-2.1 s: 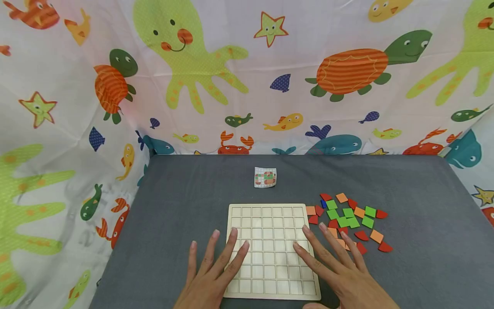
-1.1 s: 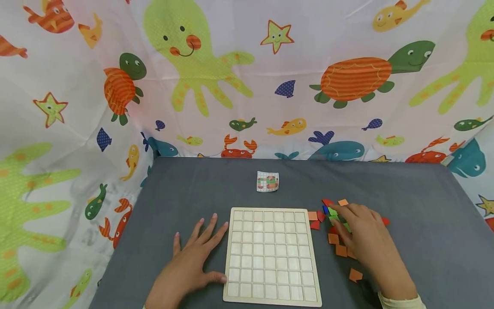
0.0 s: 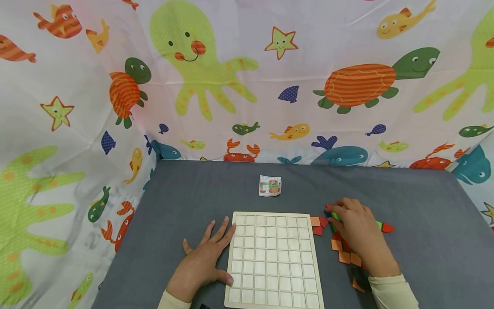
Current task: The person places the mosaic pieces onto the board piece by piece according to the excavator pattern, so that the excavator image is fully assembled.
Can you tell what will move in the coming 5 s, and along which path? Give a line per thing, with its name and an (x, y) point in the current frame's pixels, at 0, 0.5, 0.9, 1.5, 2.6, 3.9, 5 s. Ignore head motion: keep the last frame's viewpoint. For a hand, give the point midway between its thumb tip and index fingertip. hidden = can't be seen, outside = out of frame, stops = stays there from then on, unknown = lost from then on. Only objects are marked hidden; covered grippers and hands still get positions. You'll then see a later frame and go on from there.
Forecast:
blue semicircle tile: (327, 215) (326, 218) (310, 239) (307, 243) stops
right hand: (328, 216) (325, 219) (310, 239) (307, 245) (307, 246) (314, 222) (317, 217)

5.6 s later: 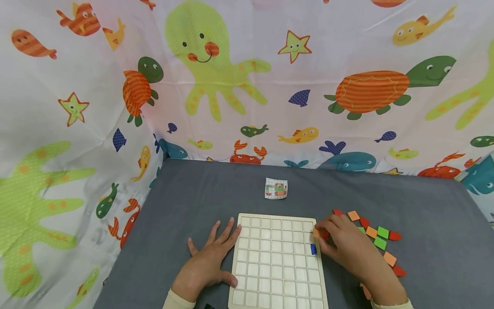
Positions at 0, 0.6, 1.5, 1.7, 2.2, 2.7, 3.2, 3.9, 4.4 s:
orange square tile: (317, 233) (312, 261) stops
green square tile: (344, 232) (344, 232) (344, 232) (344, 232) (344, 232) (342, 231) (340, 230) (333, 238) (333, 239)
right hand: (317, 233) (312, 263) (311, 265) (313, 263) (340, 237) (344, 233) (341, 231) (334, 237) (334, 240)

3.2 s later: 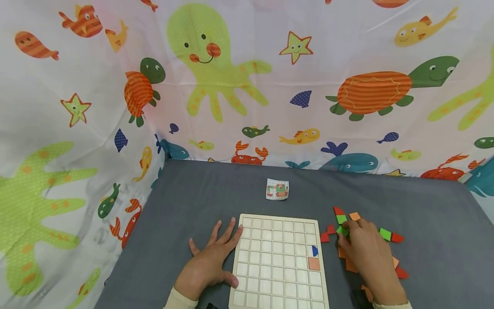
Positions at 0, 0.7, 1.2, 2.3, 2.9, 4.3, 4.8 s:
green square tile: (342, 232) (335, 240) (334, 240) (301, 249) stops
right hand: (342, 233) (336, 238) (336, 241) (304, 250) (303, 250) (340, 241) (356, 244)

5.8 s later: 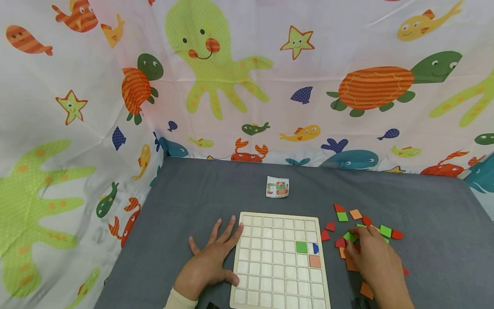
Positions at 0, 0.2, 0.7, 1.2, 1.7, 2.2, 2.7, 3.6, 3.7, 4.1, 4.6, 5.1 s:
green square tile: (350, 237) (347, 236) (315, 244) (302, 257) stops
green square tile: hidden hidden (367, 241) (367, 241) (367, 241) (367, 241) (367, 241) (367, 241) (367, 241) (367, 241) (365, 239) (337, 235)
right hand: (350, 239) (349, 237) (316, 243) (302, 258) (303, 264) (302, 264) (306, 257) (359, 242) (362, 243) (366, 242) (365, 239) (338, 236)

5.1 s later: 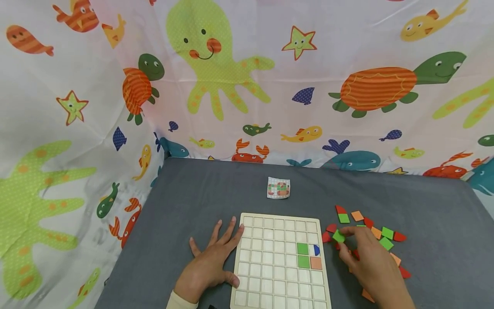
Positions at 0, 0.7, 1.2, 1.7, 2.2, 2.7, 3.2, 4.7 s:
green square tile: (339, 237) (293, 257) stops
right hand: (340, 238) (297, 261) (294, 266) (292, 265) (340, 236) (388, 240) (387, 245) (372, 243)

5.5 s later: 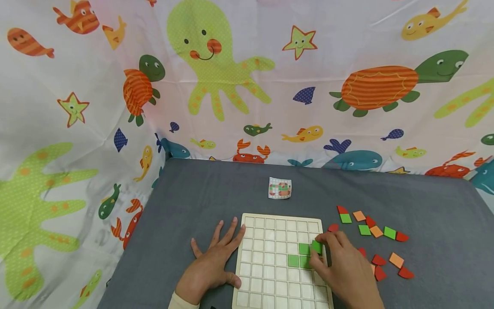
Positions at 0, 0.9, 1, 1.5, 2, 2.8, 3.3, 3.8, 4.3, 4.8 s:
green square tile: (316, 247) (283, 257) stops
right hand: (315, 246) (283, 257) (282, 257) (280, 258) (279, 259) (294, 245) (351, 227) (367, 230) (365, 232) (358, 230)

